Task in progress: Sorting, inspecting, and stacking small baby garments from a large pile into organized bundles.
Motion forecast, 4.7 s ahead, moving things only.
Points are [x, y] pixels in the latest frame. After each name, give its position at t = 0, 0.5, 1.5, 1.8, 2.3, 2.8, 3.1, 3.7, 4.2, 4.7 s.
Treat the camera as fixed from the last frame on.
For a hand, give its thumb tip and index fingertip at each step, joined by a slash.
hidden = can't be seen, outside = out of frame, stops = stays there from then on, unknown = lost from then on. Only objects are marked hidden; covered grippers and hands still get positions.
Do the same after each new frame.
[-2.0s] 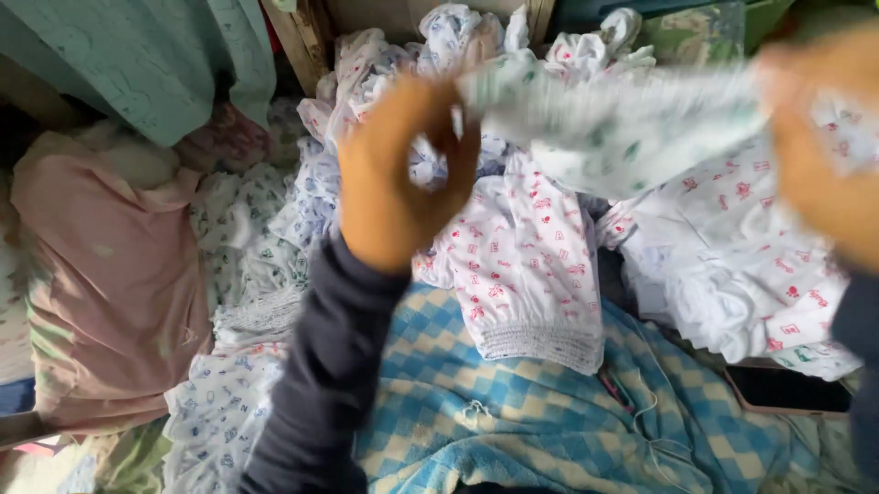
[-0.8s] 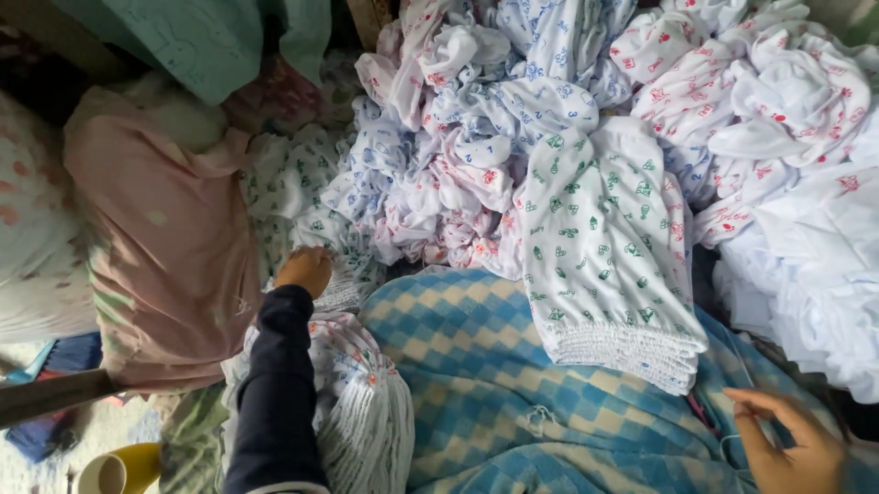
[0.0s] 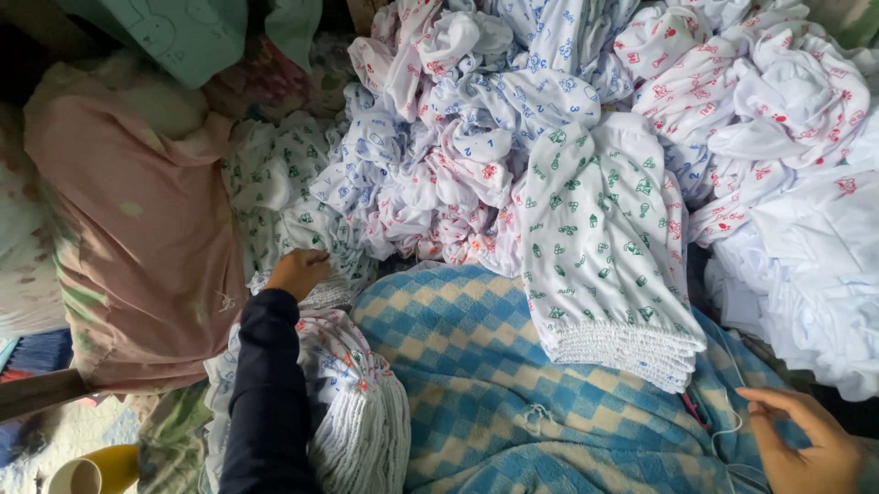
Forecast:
green-print baby pants: [295, 213] [291, 210] [465, 364] outside outside [824, 72] [648, 199] [630, 233] [615, 230] [607, 234]
left hand: [328, 265]/[329, 257] [314, 254]/[312, 249] [861, 171]/[790, 108] unknown
right hand: [751, 401]/[742, 390] [748, 401]/[737, 391] [815, 298]/outside outside unknown

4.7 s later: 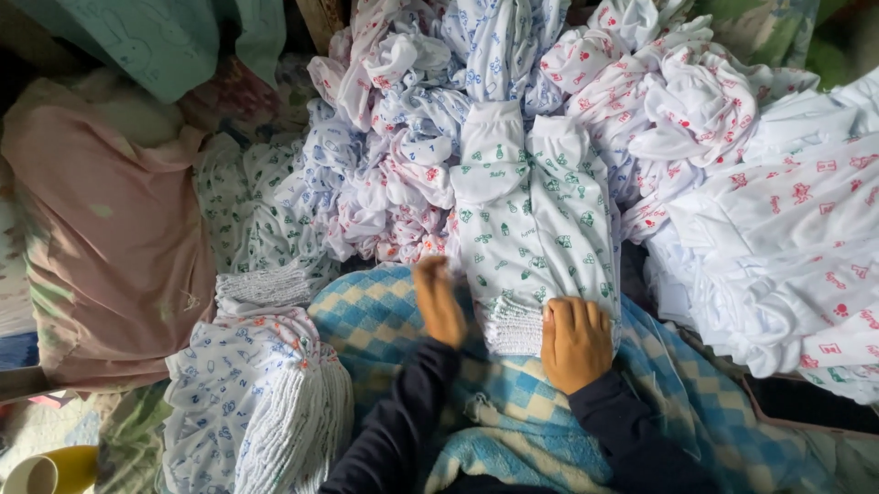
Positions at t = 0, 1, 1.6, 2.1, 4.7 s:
orange-print baby pants: hidden [358, 231] [419, 399] [436, 469] [708, 49]
blue-print baby pants: hidden hidden [527, 400] [525, 487] [499, 421]
left hand: [442, 272]/[445, 260] [323, 227]/[325, 196] [374, 382]/[368, 391] [426, 461]/[415, 466] unknown
right hand: [547, 312]/[549, 313] [550, 307]/[555, 306] [526, 413]/[522, 394] [464, 443]/[457, 389] outside/[878, 67]

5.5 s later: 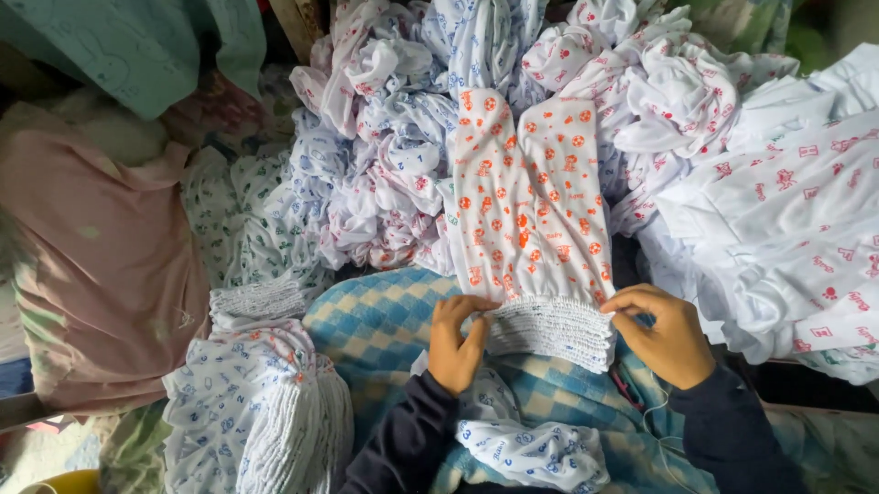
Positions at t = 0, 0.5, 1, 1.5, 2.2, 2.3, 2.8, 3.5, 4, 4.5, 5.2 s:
orange-print baby pants: [533, 209] [513, 216] stops
orange-print baby pants: hidden hidden hidden [406, 318] [371, 215] [359, 228] outside [464, 445] outside [474, 337] [447, 486]
left hand: [485, 316]/[497, 309] [416, 257]/[394, 258] [409, 250]/[401, 265] [406, 239]/[415, 236] [336, 149]/[346, 162] [322, 153]/[331, 166] [236, 472]/[239, 465] [444, 475]/[431, 467] [480, 429]/[463, 420] [403, 317]/[389, 254] [446, 406]/[412, 396]
right hand: [618, 311]/[605, 307] [506, 324]/[519, 308] [511, 325]/[520, 312] [508, 322]/[519, 309] [510, 322]/[519, 308] [509, 323]/[517, 308] [417, 389]/[425, 342] [464, 373]/[462, 361] [602, 434]/[627, 424] [617, 289]/[612, 272] [583, 421]/[598, 390]

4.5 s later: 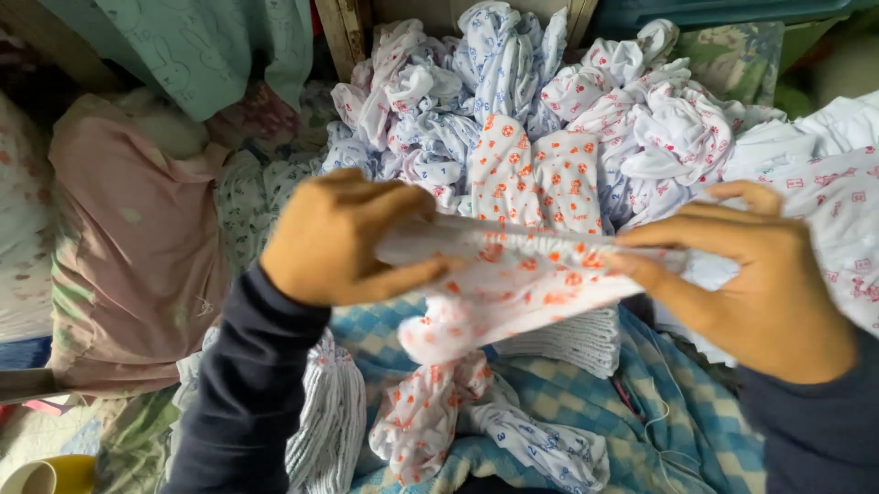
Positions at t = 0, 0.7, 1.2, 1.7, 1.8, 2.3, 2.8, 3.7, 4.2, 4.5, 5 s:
orange-print baby pants: [508, 281] [504, 343] [596, 280] [615, 63] [596, 112] [547, 232] [547, 236] [539, 236] stops
orange-print baby pants: [423, 412] [423, 412] [423, 412] [423, 412] [423, 412] [423, 412] [423, 412] [481, 311] [451, 384] [456, 381] [452, 354]
small white cloth piece: hidden hidden hidden hidden hidden hidden hidden hidden [609, 356] [616, 475] hidden
left hand: [448, 265]/[435, 220] [493, 310]/[464, 307] [447, 197]/[412, 194] [512, 8]/[528, 12] [504, 125]/[516, 122] [493, 305]/[498, 299] [535, 306]/[539, 289] [470, 353]/[475, 335] [480, 344]/[487, 345] [456, 394]/[441, 352] [462, 386]/[448, 325]
right hand: [623, 262]/[620, 249] [597, 344]/[609, 328] [804, 237]/[768, 228] [738, 18]/[743, 32] [695, 130]/[691, 123] [612, 306]/[599, 302] [551, 307]/[549, 292] [525, 332]/[520, 287] [616, 353]/[628, 365] [540, 382]/[552, 402] [477, 355]/[474, 319]

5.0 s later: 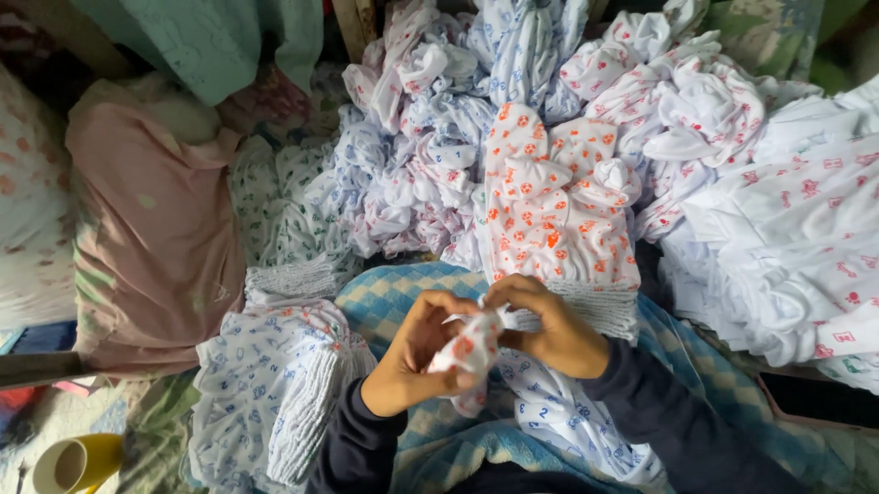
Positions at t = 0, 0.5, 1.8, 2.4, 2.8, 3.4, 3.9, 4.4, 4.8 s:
orange-print baby pants: [470, 354] [544, 411] [644, 35] [558, 206] [553, 193] [547, 202] [523, 153] [531, 229] [537, 293]
stack of baby pants: [584, 307] [584, 307] [584, 307] [584, 307] [569, 294] [565, 286] [554, 213] [544, 286] [535, 352]
left hand: [477, 377]/[463, 317] [461, 416]/[457, 382] outside [510, 296]/[504, 291] [556, 348]/[545, 267] [583, 343]/[547, 275] [548, 201]/[549, 191] unknown
right hand: [491, 344]/[488, 309] [652, 370]/[633, 347] unknown

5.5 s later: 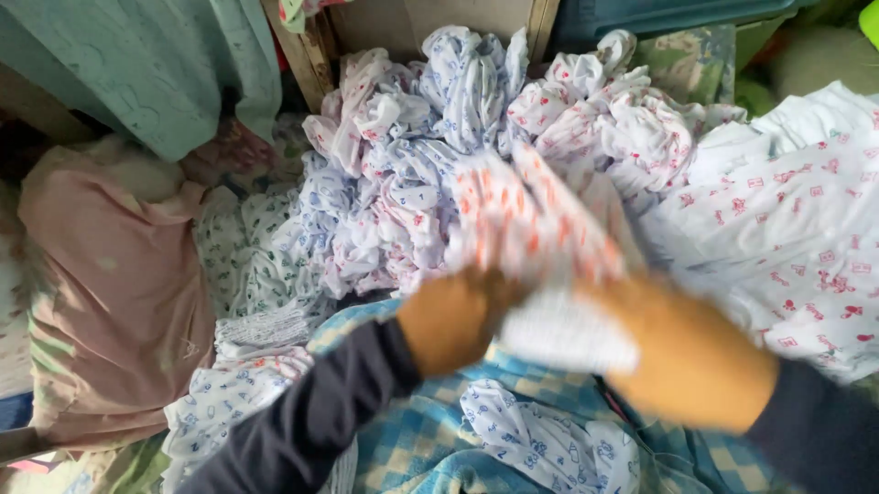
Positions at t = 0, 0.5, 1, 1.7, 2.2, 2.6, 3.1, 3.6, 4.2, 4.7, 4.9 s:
orange-print baby pants: [536, 226] [530, 350] [489, 301] [476, 301] stops
stack of baby pants: [556, 302] [517, 421] [532, 383] [526, 381] [530, 379] [529, 379] [523, 370] [521, 369] [526, 379] [524, 372] [523, 372]
left hand: [492, 303]/[540, 276] [446, 434]/[474, 420] [505, 355]/[506, 305] [533, 347]/[544, 315] [538, 372]/[545, 336] [529, 363]/[533, 326] [522, 361]/[533, 328] [523, 361]/[537, 326] [509, 372]/[523, 338] [514, 365]/[522, 325] [508, 364]/[520, 325]
right hand: [616, 360]/[566, 297] [572, 469]/[552, 405] [547, 358]/[552, 338] [553, 338]/[553, 332] [564, 344]/[565, 323] [559, 337]/[557, 327] [544, 347]/[541, 341] [538, 356]/[538, 349] [553, 334]/[555, 320] [535, 348]/[535, 323] [535, 362]/[540, 315]

